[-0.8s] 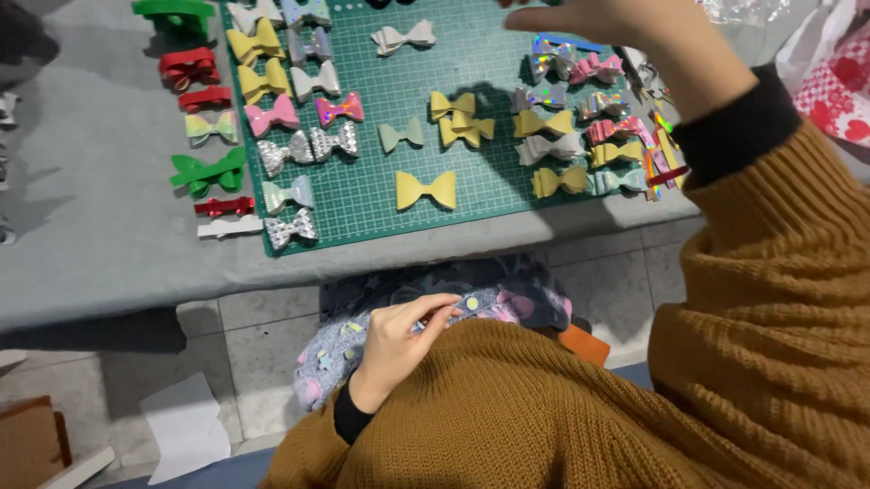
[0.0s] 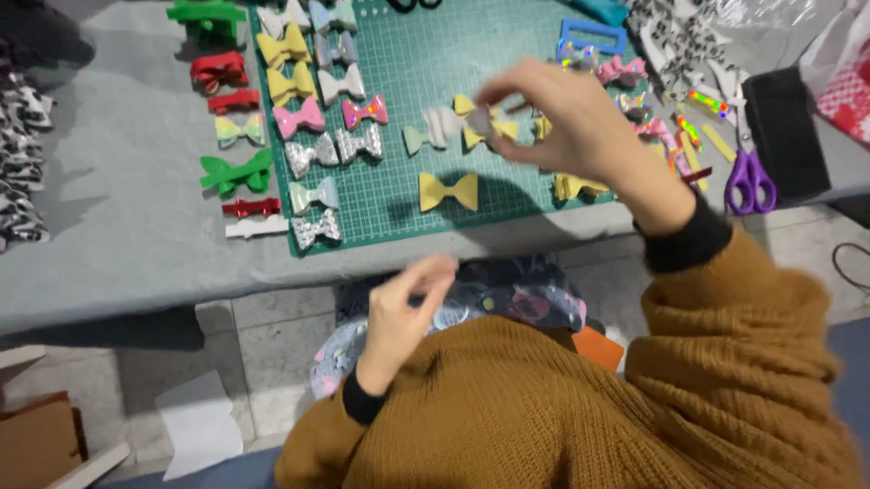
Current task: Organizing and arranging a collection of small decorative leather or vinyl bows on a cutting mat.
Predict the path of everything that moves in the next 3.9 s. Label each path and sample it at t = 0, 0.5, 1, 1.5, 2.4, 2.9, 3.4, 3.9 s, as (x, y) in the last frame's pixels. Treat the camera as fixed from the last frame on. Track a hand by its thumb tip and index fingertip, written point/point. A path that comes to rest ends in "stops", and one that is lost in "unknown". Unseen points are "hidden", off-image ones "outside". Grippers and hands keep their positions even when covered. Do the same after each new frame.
white layered bow: (458, 124) (499, 263) (523, 267) (534, 268) (539, 273) (533, 274) (542, 297) (538, 293)
pale blue-green layered bow: (635, 190) (635, 190) (635, 190) (635, 190) (632, 196) (649, 198) (572, 239) (558, 248)
left hand: (446, 281)/(445, 253) (491, 259)/(495, 241) (511, 268)/(521, 249) (528, 281)/(534, 257) (531, 283)/(534, 262) (527, 282)/(523, 268) (532, 303)/(533, 281) (529, 301)/(528, 284)
right hand: (492, 136)/(480, 98) (523, 279)/(533, 257) (552, 272)/(557, 258) (563, 269)/(565, 259) (653, 202)/(670, 182) (663, 210)/(692, 202) (588, 259)/(614, 243) (575, 269)/(597, 251)

